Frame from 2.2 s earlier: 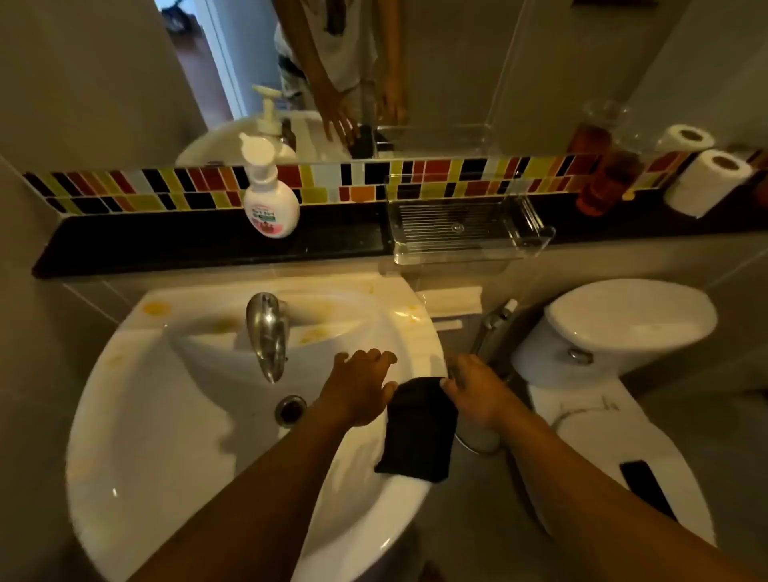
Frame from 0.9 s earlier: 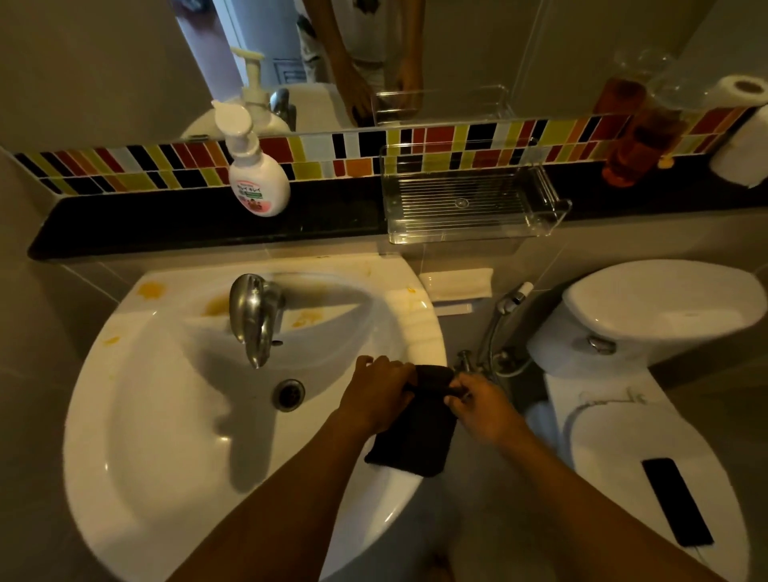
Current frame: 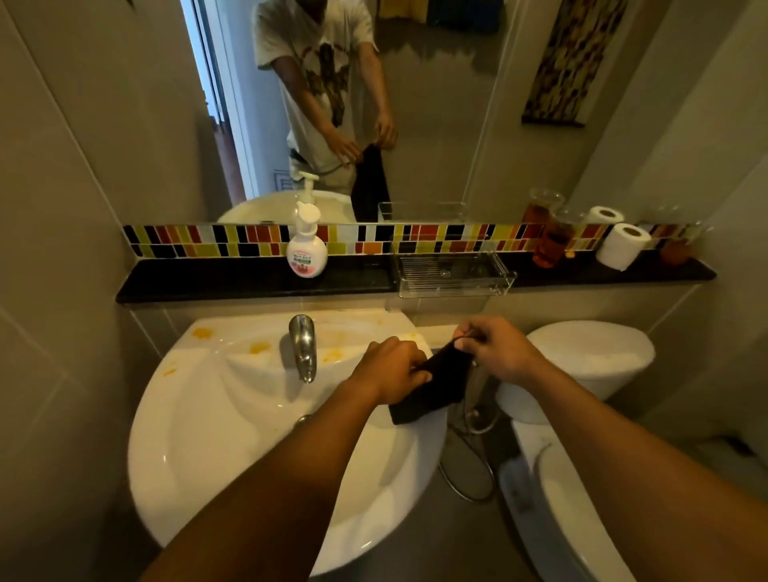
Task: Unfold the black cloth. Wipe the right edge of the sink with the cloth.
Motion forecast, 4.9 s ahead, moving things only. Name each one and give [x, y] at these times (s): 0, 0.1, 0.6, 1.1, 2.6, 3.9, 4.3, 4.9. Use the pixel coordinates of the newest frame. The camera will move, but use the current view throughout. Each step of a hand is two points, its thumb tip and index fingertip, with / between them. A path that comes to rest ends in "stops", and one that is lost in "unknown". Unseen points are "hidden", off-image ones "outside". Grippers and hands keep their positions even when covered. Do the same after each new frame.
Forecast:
black cloth: [436, 385] [436, 377] [431, 368] [463, 398] [416, 397] [399, 395] [394, 367] [401, 373]
left hand: [429, 368]/[424, 365] [430, 362]/[423, 361] [394, 345]/[396, 343] [392, 379]/[390, 378] [376, 364]/[373, 367] [333, 339]/[315, 319] stops
right hand: [457, 343]/[453, 342] [463, 324]/[459, 323] [501, 277]/[495, 278] [552, 342]/[547, 343] [457, 340]/[454, 341] [402, 379]/[414, 350] [384, 335]/[384, 314] [408, 357]/[408, 336]

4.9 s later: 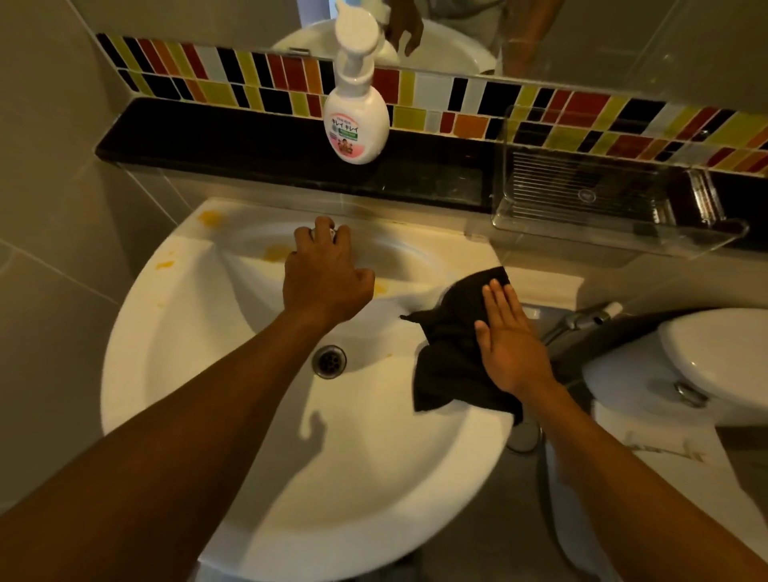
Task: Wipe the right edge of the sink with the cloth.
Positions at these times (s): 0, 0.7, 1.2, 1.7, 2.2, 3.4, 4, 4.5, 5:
black cloth: [462, 346] [451, 314] [456, 322] [452, 316] [452, 313] [432, 287] [408, 290] [409, 289] [443, 293]
left hand: [365, 267]/[343, 234] [360, 268]/[345, 235] [358, 262]/[342, 232] [353, 263]/[341, 235] [352, 266]/[341, 240] [355, 255]/[344, 238] [350, 262]/[342, 242] stops
right hand: [479, 320]/[489, 286] [413, 263]/[406, 231] [466, 281]/[473, 248] [430, 270]/[428, 239] [403, 295]/[394, 263] [364, 277]/[356, 252] [394, 268]/[385, 239] [410, 278]/[409, 247] [445, 284]/[458, 249]

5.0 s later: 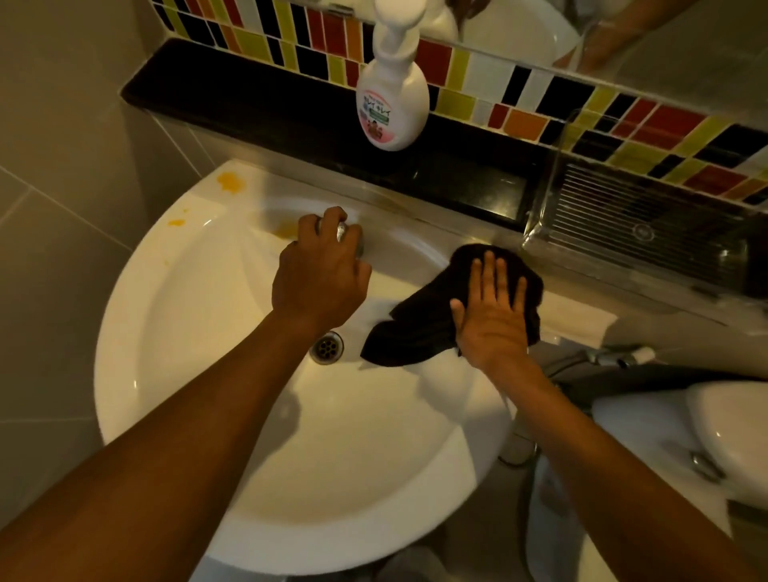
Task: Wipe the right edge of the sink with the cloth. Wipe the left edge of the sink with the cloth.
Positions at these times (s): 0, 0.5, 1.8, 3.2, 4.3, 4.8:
black cloth: [452, 307] [459, 326] [394, 288] [410, 325] [169, 421] [20, 409]
left hand: [356, 262]/[349, 236] [355, 262]/[347, 237] [360, 258]/[352, 238] [367, 344]/[368, 334] [118, 424]/[131, 410] outside
right hand: [457, 298]/[480, 262] [471, 324]/[497, 283] [368, 268]/[364, 230] [433, 291]/[431, 279] [197, 323]/[196, 288] [112, 282]/[128, 257]

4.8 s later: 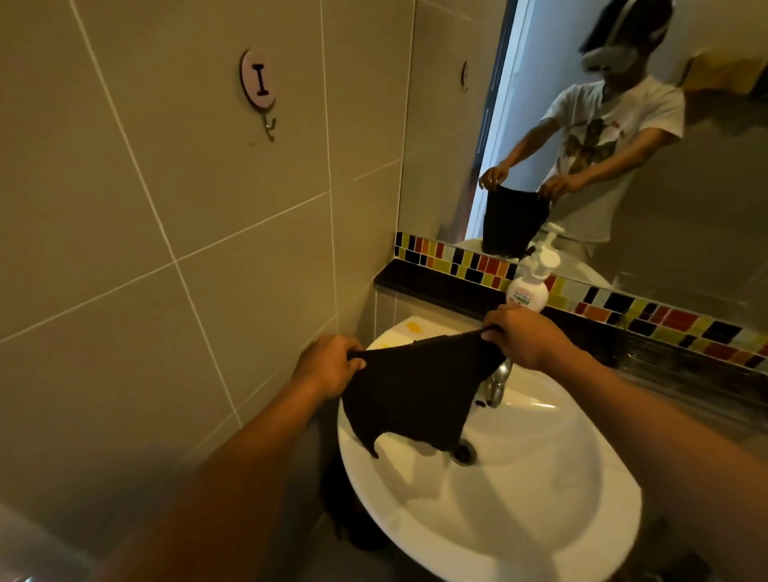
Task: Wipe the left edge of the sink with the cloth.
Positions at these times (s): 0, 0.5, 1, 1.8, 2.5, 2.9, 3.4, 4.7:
black cloth: [416, 390] [406, 395] [419, 362] [430, 375] [441, 373] [442, 374] [433, 370] [421, 361]
left hand: [362, 360]/[363, 360] [358, 360]/[360, 361] [392, 325]/[389, 326] [383, 355]/[364, 336] [382, 383]/[358, 350] stops
right hand: [485, 335]/[482, 330] [466, 357]/[460, 358] [473, 329]/[472, 327] [441, 357]/[467, 352] [420, 355]/[442, 346] [423, 351]/[446, 346] [408, 353]/[431, 344] [439, 329]/[438, 329]

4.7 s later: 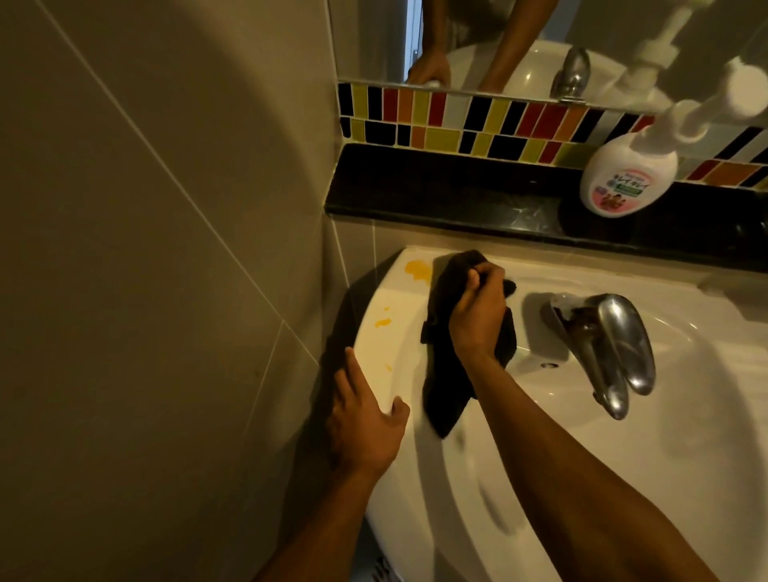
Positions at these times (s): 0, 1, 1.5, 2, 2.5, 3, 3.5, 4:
black cloth: [457, 338] [409, 363] [397, 380] [390, 397] [383, 403] [419, 335] [475, 350] [477, 349]
left hand: [405, 393]/[343, 350] [404, 438]/[321, 416] [359, 432]/[331, 415] [351, 424]/[343, 415] [342, 424]/[343, 408] [354, 423]/[335, 410] [365, 419]/[349, 414] [362, 422]/[345, 415]
right hand: [474, 275]/[470, 273] [377, 351]/[356, 327] [364, 376]/[341, 358] [353, 398]/[331, 378] [339, 424]/[324, 397] [412, 288]/[411, 259] [488, 326]/[516, 295] [495, 325]/[523, 297]

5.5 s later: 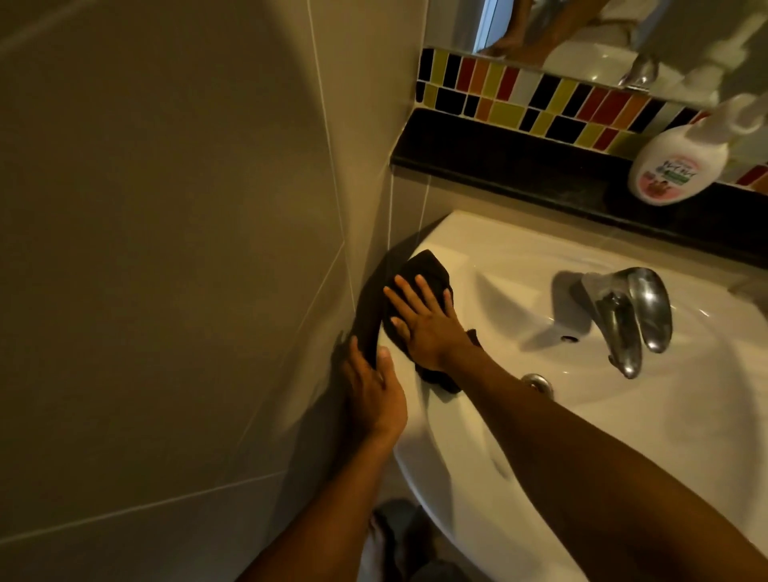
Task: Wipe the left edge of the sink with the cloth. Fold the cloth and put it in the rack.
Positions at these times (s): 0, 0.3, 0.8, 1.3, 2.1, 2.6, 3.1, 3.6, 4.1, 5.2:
black cloth: [428, 322] [433, 336] [437, 338] [518, 283] [656, 297] outside outside outside outside outside
left hand: [380, 349]/[352, 336] [403, 335]/[380, 316] [402, 329]/[395, 322] [474, 284]/[473, 266] [498, 168]/[492, 180] [731, 465]/[734, 505] outside outside outside outside
right hand: [393, 319]/[385, 287] [419, 283]/[409, 249] [429, 280]/[426, 264] [607, 207]/[591, 190] outside outside outside outside outside outside

